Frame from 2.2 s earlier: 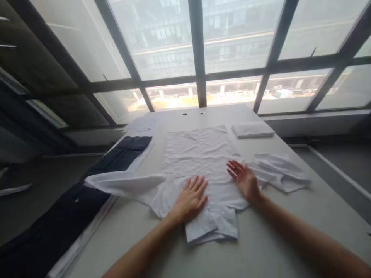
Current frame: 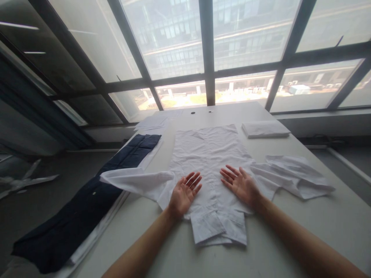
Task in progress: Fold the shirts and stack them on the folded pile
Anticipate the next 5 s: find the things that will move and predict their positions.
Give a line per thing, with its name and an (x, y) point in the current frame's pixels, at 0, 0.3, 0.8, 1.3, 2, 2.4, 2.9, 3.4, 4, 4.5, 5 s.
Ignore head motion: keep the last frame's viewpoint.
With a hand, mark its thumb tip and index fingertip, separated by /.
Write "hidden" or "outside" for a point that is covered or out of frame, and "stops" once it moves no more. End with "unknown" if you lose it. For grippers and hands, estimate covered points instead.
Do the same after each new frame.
right hand: (237, 168)/(228, 165) (238, 167)/(228, 165) (242, 167)/(231, 165) (241, 167)/(230, 165) (242, 167)/(230, 166) (242, 167)/(230, 165) (242, 168)/(232, 164) (242, 167)/(232, 164) (242, 168)/(232, 164) (241, 168)/(232, 164) (268, 163)/(261, 156)

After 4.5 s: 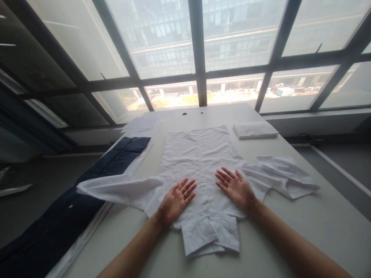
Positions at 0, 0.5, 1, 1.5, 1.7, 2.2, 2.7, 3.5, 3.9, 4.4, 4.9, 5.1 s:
white long-sleeved shirt: (203, 181) (203, 181) (203, 181) (203, 181) (203, 181) (203, 181) (203, 181) (203, 181) (203, 181) (203, 181) (203, 183) (204, 194)
left hand: (181, 184)/(187, 177) (182, 184)/(187, 177) (182, 184)/(187, 177) (182, 184)/(187, 177) (182, 184)/(187, 178) (182, 183)/(187, 178) (182, 184)/(187, 177) (182, 184)/(187, 178) (174, 180)/(181, 173) (170, 180)/(173, 171) (199, 209)/(200, 190) (199, 221)/(200, 199)
right hand: (233, 170)/(224, 167) (259, 165)/(253, 158) (233, 173)/(229, 168) (234, 172)/(230, 169) (234, 172)/(230, 169) (234, 172)/(230, 169) (234, 172)/(230, 169) (234, 172)/(230, 169) (234, 172)/(230, 169) (233, 173)/(228, 170) (218, 193)/(215, 179) (219, 202)/(217, 186)

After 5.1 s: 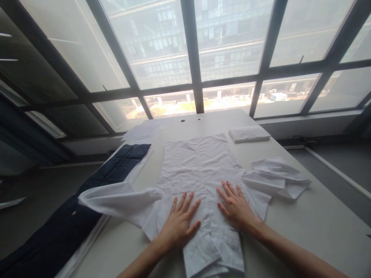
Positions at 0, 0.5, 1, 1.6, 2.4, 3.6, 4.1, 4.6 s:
white long-sleeved shirt: (203, 195) (204, 195) (204, 195) (204, 195) (204, 195) (204, 195) (204, 197) (208, 214)
left hand: (199, 220)/(200, 200) (205, 187)/(202, 173) (205, 188)/(202, 173) (200, 182)/(202, 169) (175, 159)/(180, 156) (172, 174)/(173, 167) (193, 201)/(193, 185) (197, 214)/(198, 194)
right hand: (218, 201)/(215, 187) (213, 166)/(206, 167) (239, 148)/(231, 145) (217, 166)/(207, 166) (214, 168)/(203, 173) (213, 167)/(205, 169) (220, 193)/(217, 182) (224, 202)/(220, 191)

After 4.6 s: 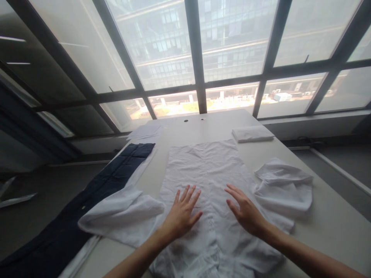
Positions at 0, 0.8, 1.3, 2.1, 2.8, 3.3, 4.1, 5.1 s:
white long-sleeved shirt: (211, 212) (209, 203) stops
left hand: (200, 211)/(201, 191) (213, 190)/(207, 174) (214, 190)/(207, 174) (177, 151)/(180, 151) (199, 146)/(200, 144) (200, 143)/(201, 147) (193, 147)/(199, 151) (205, 174)/(206, 162)
right hand: (228, 200)/(224, 189) (243, 140)/(236, 140) (212, 159)/(204, 162) (213, 159)/(206, 162) stops

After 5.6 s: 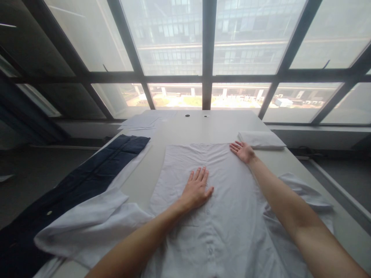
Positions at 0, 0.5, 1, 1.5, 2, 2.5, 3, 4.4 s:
right hand: (241, 143)/(236, 139) (226, 159)/(216, 165) (230, 150)/(220, 153) (234, 132)/(223, 134) (211, 136)/(202, 137) (188, 139)/(180, 142) (171, 142)/(162, 148) (240, 177)/(228, 181)

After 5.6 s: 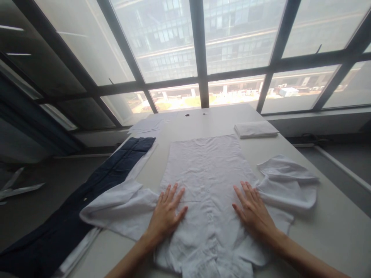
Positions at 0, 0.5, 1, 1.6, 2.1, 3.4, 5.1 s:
white long-sleeved shirt: (209, 202) (208, 190) (207, 184) (207, 184) (204, 183) (205, 185) (204, 187)
left hand: (185, 206)/(184, 189) (187, 191)/(185, 176) (189, 185)/(187, 172) (228, 192)/(228, 177) (228, 191)/(228, 176) (226, 176)/(228, 173) (180, 151)/(168, 147)
right hand: (234, 202)/(234, 186) (230, 189)/(231, 174) (231, 181)/(231, 174) (272, 162)/(268, 158) (274, 167)/(274, 165) (235, 191)/(228, 185) (255, 170)/(249, 162)

